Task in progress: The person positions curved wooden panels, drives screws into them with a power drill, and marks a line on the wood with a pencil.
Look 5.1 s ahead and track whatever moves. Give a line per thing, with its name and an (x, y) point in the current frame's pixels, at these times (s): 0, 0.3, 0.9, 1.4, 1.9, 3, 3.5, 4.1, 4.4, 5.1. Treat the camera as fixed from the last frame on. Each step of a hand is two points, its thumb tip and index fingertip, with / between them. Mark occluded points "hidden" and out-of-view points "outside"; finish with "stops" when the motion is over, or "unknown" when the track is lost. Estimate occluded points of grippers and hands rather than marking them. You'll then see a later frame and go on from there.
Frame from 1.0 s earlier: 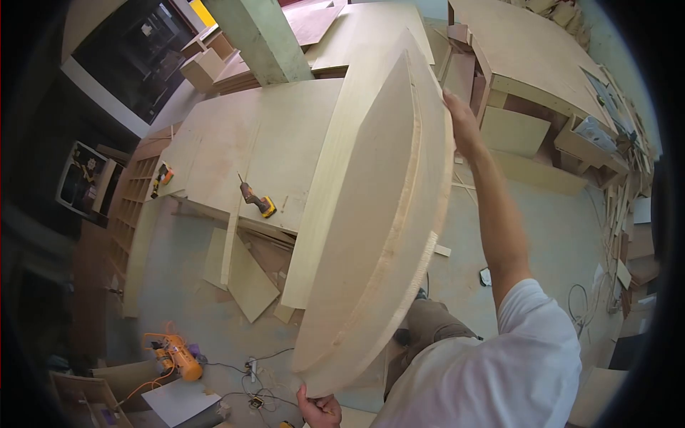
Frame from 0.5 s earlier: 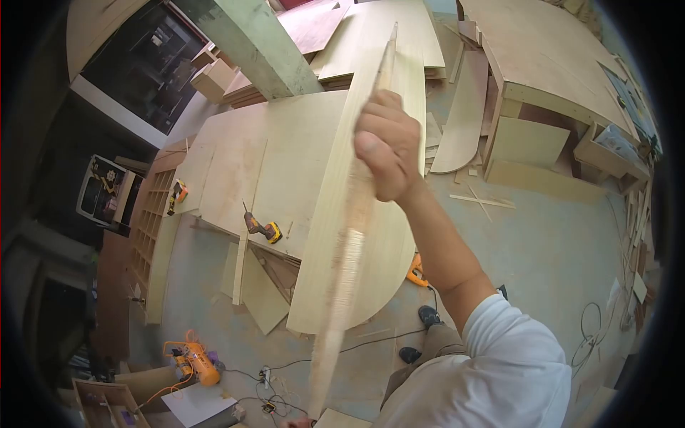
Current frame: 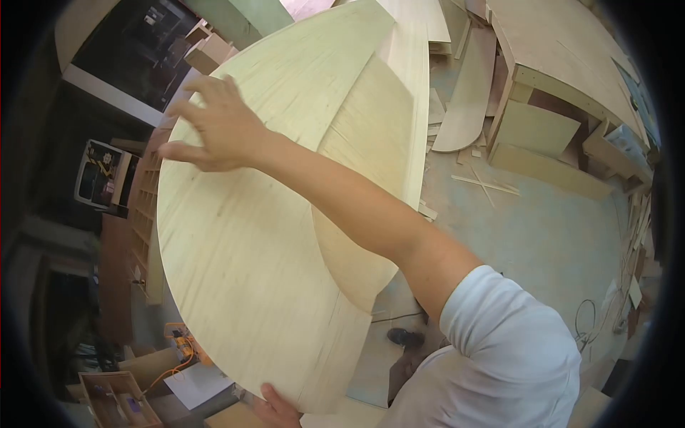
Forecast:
curved plywood panel: (300, 214) (338, 208) (361, 218) (357, 224) (381, 207) stops
yellow pencil: hidden hidden hidden (354, 338) (393, 340) (388, 106) (384, 81) (373, 123) (358, 186) (383, 256)
left hand: (266, 382)/(267, 378) (304, 327)/(315, 339) (348, 314)/(352, 322) (343, 315)/(351, 318) (378, 323)/(397, 319) (349, 179)/(338, 172) (353, 177)/(338, 173) (352, 179)/(338, 170) (346, 202)/(338, 190) (361, 282)/(348, 270)
right hand: (182, 152)/(191, 115) (383, 233)/(402, 205) (383, 249)/(382, 229) (360, 344)/(350, 343) (394, 345)/(396, 344) (391, 105)/(391, 105) (385, 82)/(386, 80) (375, 125)/(373, 123) (362, 190)/(359, 187) (389, 262)/(385, 262)

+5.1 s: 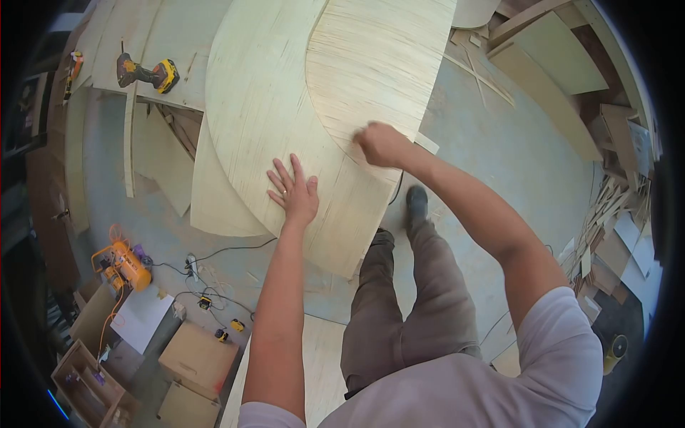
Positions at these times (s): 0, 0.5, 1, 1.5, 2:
yellow pencil: (358, 138) (467, 244) (510, 298) (486, 276) (510, 286)
left hand: (314, 180)/(291, 158) (312, 177)/(289, 157) (373, 373)/(358, 325) unknown
right hand: (369, 149)/(360, 148) (431, 201)/(426, 201) (513, 296)/(511, 296) (497, 275)/(489, 273) (513, 287)/(509, 284)

